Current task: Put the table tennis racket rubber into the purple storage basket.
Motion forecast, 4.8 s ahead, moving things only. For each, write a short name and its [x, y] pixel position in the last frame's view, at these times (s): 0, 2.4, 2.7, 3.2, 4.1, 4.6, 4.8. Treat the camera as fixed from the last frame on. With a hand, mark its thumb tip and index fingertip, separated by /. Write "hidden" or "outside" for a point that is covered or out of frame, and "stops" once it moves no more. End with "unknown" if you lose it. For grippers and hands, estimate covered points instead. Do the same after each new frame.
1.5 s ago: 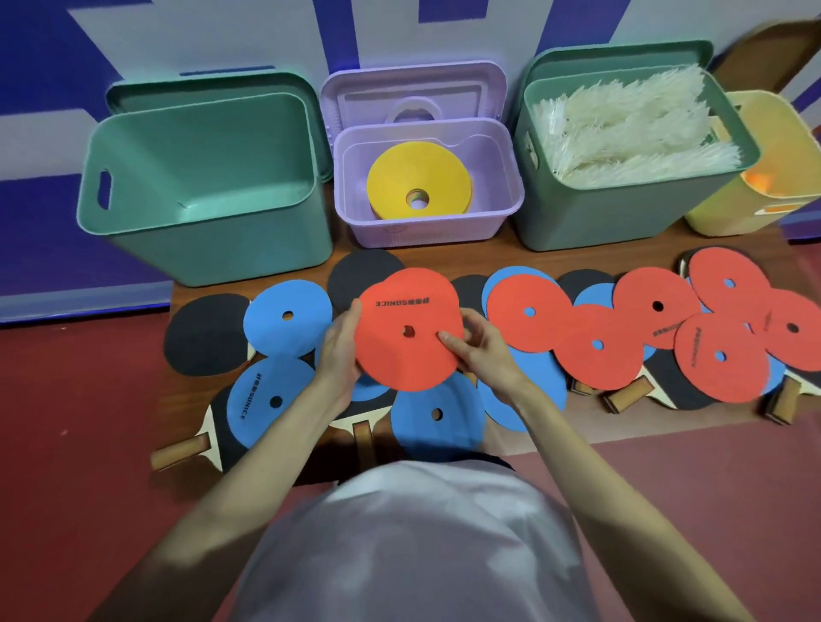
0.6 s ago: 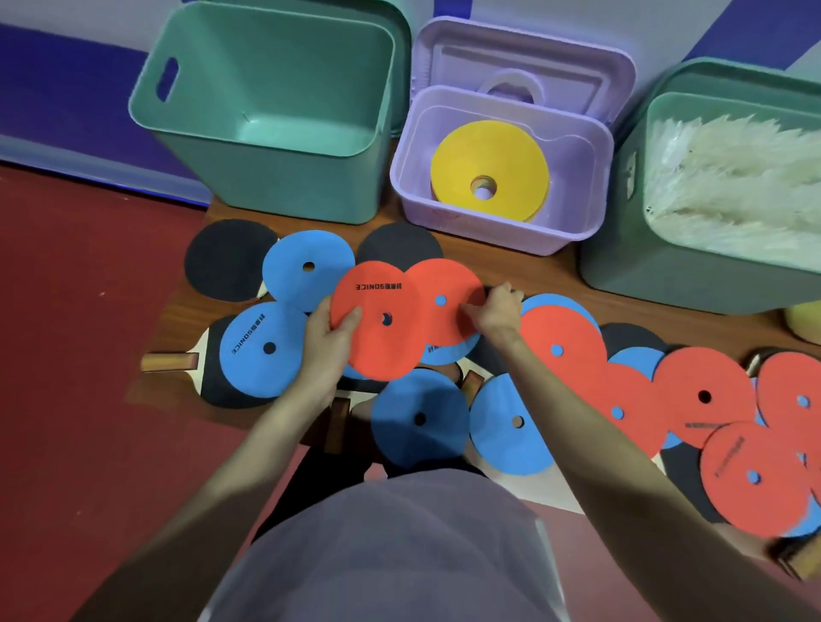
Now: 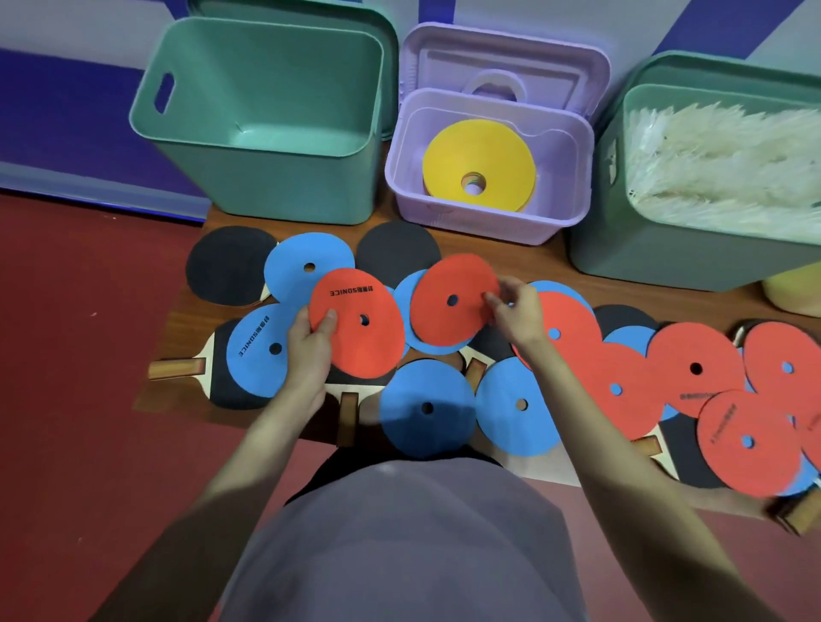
red rubber disc: [453, 300] [512, 336] [512, 340] hidden hidden hidden hidden
red rubber disc: [558, 332] [563, 337] [589, 329] [540, 335] [549, 330] [541, 317] [520, 307]
red rubber disc: [618, 389] [618, 389] [618, 389] [618, 389] [615, 390] [622, 387] [634, 356]
left hand: [331, 307]/[332, 296] [451, 313]/[449, 306] [452, 313]/[451, 308] [485, 291]/[496, 297] [526, 298]/[530, 301] [519, 287]/[520, 287] [498, 280]/[502, 284]
right hand: [487, 297]/[481, 287] [587, 322]/[599, 318] [628, 321]/[623, 319] [583, 338]/[584, 336] [614, 392]/[636, 346] [643, 353]/[632, 338] [656, 313]/[644, 311]

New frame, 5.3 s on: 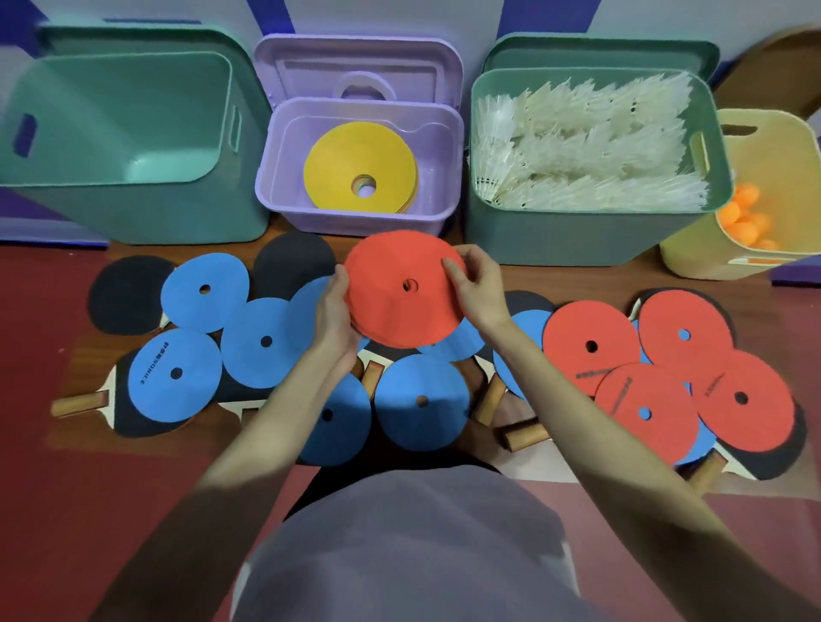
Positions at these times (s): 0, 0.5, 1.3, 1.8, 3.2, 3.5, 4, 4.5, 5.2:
red rubber disc: [407, 287] [376, 238] [356, 142] [351, 166] [365, 176] stops
red rubber disc: [648, 412] [648, 412] [648, 412] [648, 412] [638, 412] [641, 413] [663, 406] [565, 367] [517, 352]
left hand: [340, 266]/[364, 264] [313, 220]/[342, 222] [322, 149]/[319, 157] [311, 166]/[308, 166] [577, 386]/[584, 367] [596, 406]/[603, 388] [603, 397]/[584, 381] [540, 360]/[538, 348] [500, 334]/[509, 332]
right hand: [448, 262]/[443, 260] [421, 216]/[407, 209] [397, 123]/[398, 139] [397, 165]/[404, 167] [645, 416]/[684, 392] [644, 418]/[689, 396] [704, 388]/[705, 396] [614, 373]/[615, 380] [652, 339]/[639, 321]

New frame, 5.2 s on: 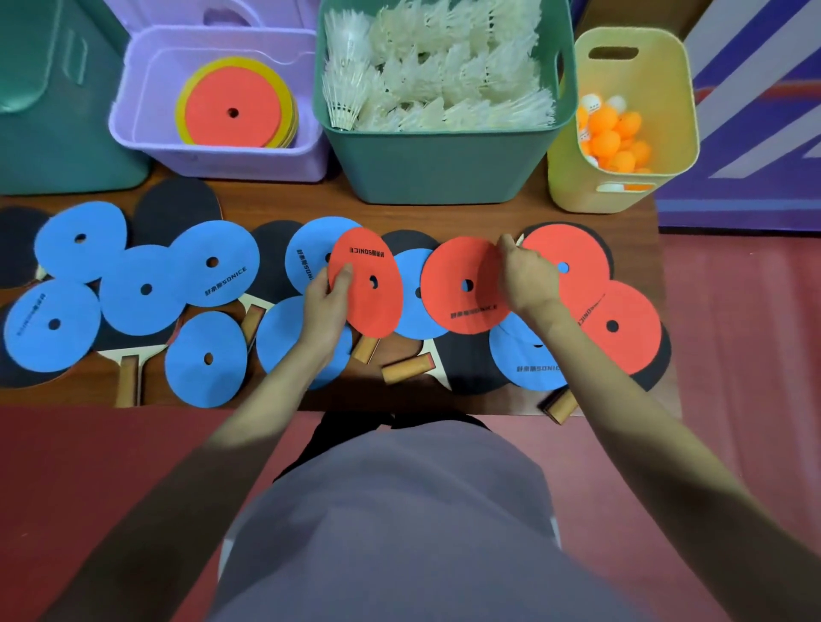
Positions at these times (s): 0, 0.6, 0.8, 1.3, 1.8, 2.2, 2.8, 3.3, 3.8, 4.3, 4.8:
red rubber disc: [467, 285] [421, 277] [424, 281] [446, 272] [455, 264] [465, 261] [449, 260] hidden hidden hidden hidden
red rubber disc: [567, 265] [567, 265] [567, 265] [559, 266] [558, 267] [559, 268] [561, 265] [474, 275] [494, 289] [515, 302] [520, 309]
left hand: [349, 264]/[361, 263] [360, 241]/[390, 249] [373, 245]/[400, 257] [402, 225]/[430, 249] [423, 215]/[436, 236] [436, 211]/[447, 233] [431, 237]/[436, 240] [424, 227]/[443, 246] [480, 258]/[483, 262] [505, 271]/[510, 268] [514, 277]/[517, 273]
right hand: [519, 270]/[509, 254] [472, 264]/[468, 262] [469, 272]/[467, 271] [550, 273]/[571, 244] [558, 271]/[586, 240] [568, 263]/[594, 235] [612, 245]/[609, 249] [521, 269]/[519, 275] [536, 291]/[541, 297] [609, 344]/[648, 345] [600, 348]/[656, 354]

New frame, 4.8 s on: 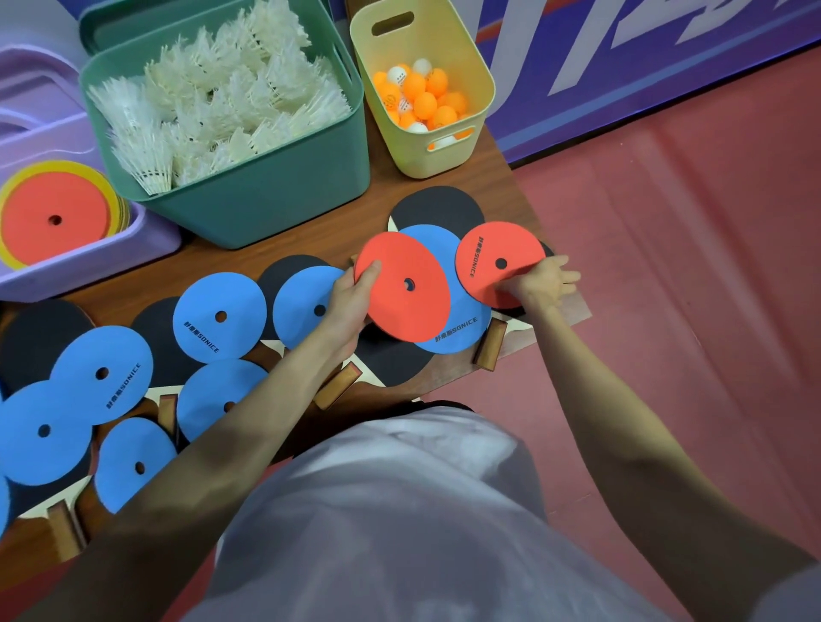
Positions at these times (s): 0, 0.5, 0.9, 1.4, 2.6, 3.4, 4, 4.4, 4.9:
red rubber disc: [404, 286] [372, 288] [304, 321] hidden hidden hidden hidden hidden hidden
red rubber disc: [499, 263] [476, 245] [334, 277] [214, 305] [34, 209] [46, 215] stops
blue rubber disc: [221, 317] [221, 317] [221, 317] [221, 317] [221, 317] [221, 317] [221, 317] [193, 320] [165, 334]
left hand: [379, 261]/[384, 256] [343, 264]/[347, 264] [261, 280]/[290, 276] [137, 312]/[177, 301] outside outside [123, 355]/[131, 342] [136, 361]/[144, 350] [134, 336]/[159, 322]
right hand: [498, 287]/[547, 270] [523, 253]/[520, 250] [385, 261]/[383, 264] [257, 277]/[265, 275] [69, 184]/[91, 192] [2, 224]/[11, 219] [220, 319]/[231, 269] [200, 280]/[209, 273] [206, 306]/[199, 315]

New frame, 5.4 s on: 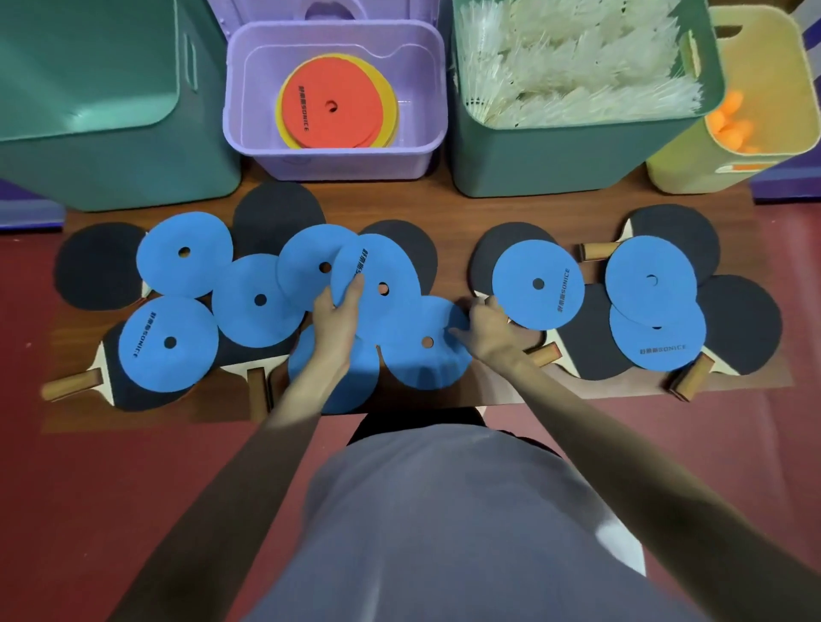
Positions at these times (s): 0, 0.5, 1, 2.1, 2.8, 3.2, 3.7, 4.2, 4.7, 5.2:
blue rubber disc: [377, 287] [370, 277] [405, 269] hidden hidden hidden hidden hidden hidden hidden
blue rubber disc: [427, 341] [450, 334] [468, 249] [484, 268] [504, 266] hidden hidden hidden hidden hidden
blue rubber disc: [538, 283] [538, 283] [538, 283] [536, 284] [586, 240] [569, 269] [597, 272] [588, 280] [586, 285] [572, 299]
blue rubber disc: [650, 280] [650, 280] [650, 280] [650, 280] [650, 280] [650, 280] [650, 280] [638, 278] [653, 284] [623, 277]
left hand: [359, 275]/[367, 277] [354, 260]/[362, 259] [386, 227]/[414, 242] [446, 227]/[477, 242] [472, 227]/[500, 241] [533, 230]/[555, 246] [578, 228]/[597, 242] [575, 238]/[589, 252] [577, 244]/[590, 258] [576, 251]/[596, 264]
right hand: [450, 331]/[472, 317] [468, 301]/[477, 298] [519, 239]/[521, 244] [557, 287]/[582, 279] [635, 255]/[630, 241] [615, 275]/[605, 264] [653, 283]/[661, 275] [662, 288]/[701, 280] [700, 284]/[725, 269] [685, 286]/[674, 270]

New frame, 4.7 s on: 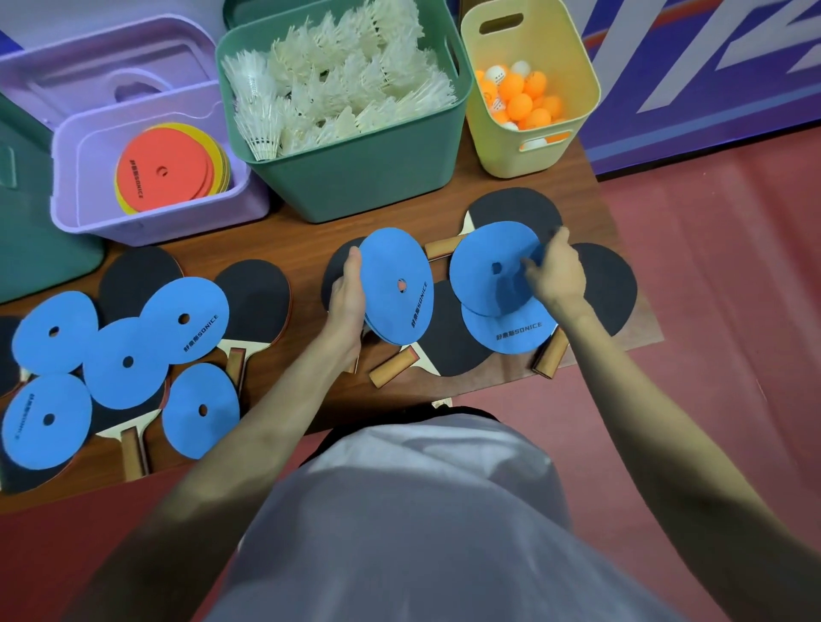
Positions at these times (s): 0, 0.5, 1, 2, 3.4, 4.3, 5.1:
blue rubber disc: [396, 286] [386, 303] hidden hidden hidden hidden hidden
blue rubber disc: [496, 268] [437, 271] [412, 297] [391, 300] hidden hidden hidden
blue rubber disc: [508, 317] [508, 317] [508, 317] [500, 300] [166, 267] [134, 153] [89, 161]
left hand: [355, 251]/[389, 260] [361, 258]/[391, 265] [359, 263]/[392, 274] [345, 262]/[384, 275] [95, 254]/[155, 244] [99, 163]/[93, 158] [55, 187]/[64, 172]
right hand: [527, 260]/[550, 240] [482, 268]/[472, 254] [447, 290]/[442, 282] [511, 300]/[538, 262] [213, 237]/[222, 259] [183, 134]/[193, 147] [119, 169]/[116, 161]

